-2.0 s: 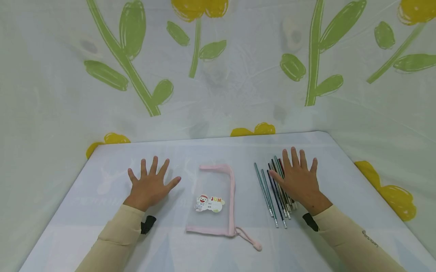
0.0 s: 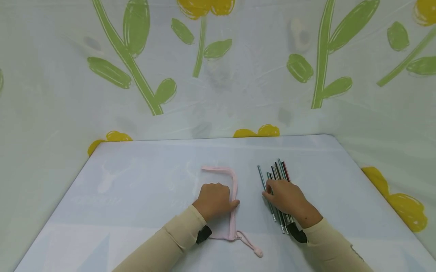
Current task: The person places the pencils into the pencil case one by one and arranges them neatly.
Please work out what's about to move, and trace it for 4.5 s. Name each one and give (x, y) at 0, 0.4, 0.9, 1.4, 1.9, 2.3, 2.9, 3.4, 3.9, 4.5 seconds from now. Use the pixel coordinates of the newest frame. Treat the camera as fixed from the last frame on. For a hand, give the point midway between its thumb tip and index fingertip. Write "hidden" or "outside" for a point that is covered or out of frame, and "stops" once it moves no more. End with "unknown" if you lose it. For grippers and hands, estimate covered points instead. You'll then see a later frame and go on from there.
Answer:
teal pencil: (266, 193) (266, 193) (266, 193) (266, 193) (266, 193) (266, 193) (267, 193) (267, 193) (263, 187) (252, 181)
left hand: (229, 205) (229, 206) (228, 205) (227, 204) (225, 203) (224, 203) (224, 203) (222, 199) (221, 195) (220, 196)
right hand: (264, 198) (266, 199) (266, 198) (266, 198) (265, 198) (266, 199) (267, 199) (268, 198) (264, 194) (250, 180)

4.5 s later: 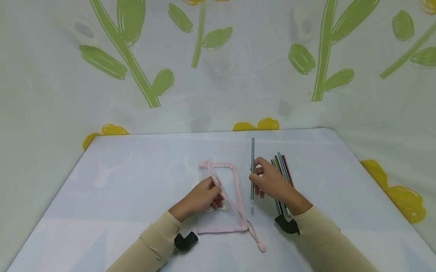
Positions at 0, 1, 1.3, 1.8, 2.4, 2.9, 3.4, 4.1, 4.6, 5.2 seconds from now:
clear mesh pencil case with pink zipper: (221, 198) (223, 198) (224, 198) (226, 198) (226, 198) (225, 198) (225, 200) (228, 199) stops
teal pencil: (253, 175) (238, 180) (238, 181) (235, 187) (234, 192) (234, 195) stops
right hand: (251, 174) (236, 173) (235, 171) (235, 170) (234, 174) (232, 178) (232, 177) (229, 178) (234, 176) (250, 173)

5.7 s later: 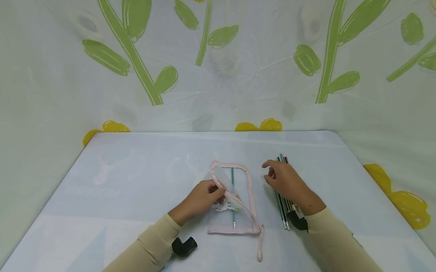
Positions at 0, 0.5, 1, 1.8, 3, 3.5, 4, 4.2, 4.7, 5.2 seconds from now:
teal pencil: (278, 198) (278, 198) (276, 198) (274, 198) (272, 188) (269, 181) (261, 177) (259, 178) (251, 183) (248, 189)
right hand: (263, 173) (268, 174) (267, 174) (266, 173) (269, 161) (269, 155) (264, 153) (260, 154) (252, 159) (247, 165)

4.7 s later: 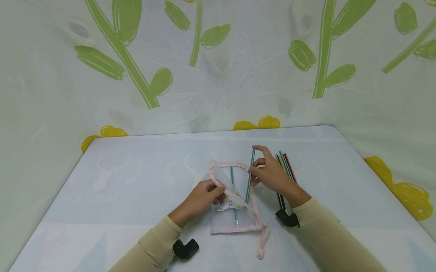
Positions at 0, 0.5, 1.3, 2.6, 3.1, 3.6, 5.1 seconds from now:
teal pencil: (249, 181) (247, 188) (246, 193) (245, 200) stops
left hand: (225, 192) (226, 192) (228, 194) stops
right hand: (249, 157) (245, 163) (243, 169) (241, 178) (239, 180) (243, 175) (269, 169)

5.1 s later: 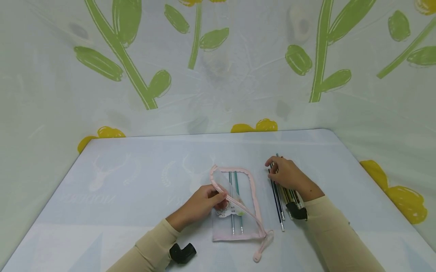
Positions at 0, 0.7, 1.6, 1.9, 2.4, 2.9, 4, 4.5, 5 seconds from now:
dark blue pencil: (276, 200) (277, 200) (275, 199) (275, 200) (274, 199) (273, 197) (272, 192) (269, 187) (264, 183)
right hand: (266, 172) (268, 171) (265, 172) (264, 173) (263, 174) (264, 170) (264, 165) (264, 161) (263, 156)

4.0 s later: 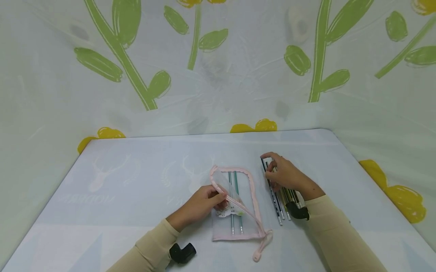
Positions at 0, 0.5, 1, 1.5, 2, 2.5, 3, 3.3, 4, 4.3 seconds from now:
dark blue pencil: (271, 191) (269, 187) (264, 183) (264, 180) (268, 172) (264, 173) (259, 177) (256, 180) (252, 184) (251, 186)
right hand: (263, 165) (263, 161) (263, 156) (266, 153) (272, 146) (269, 147) (262, 152) (258, 155) (254, 159) (253, 161)

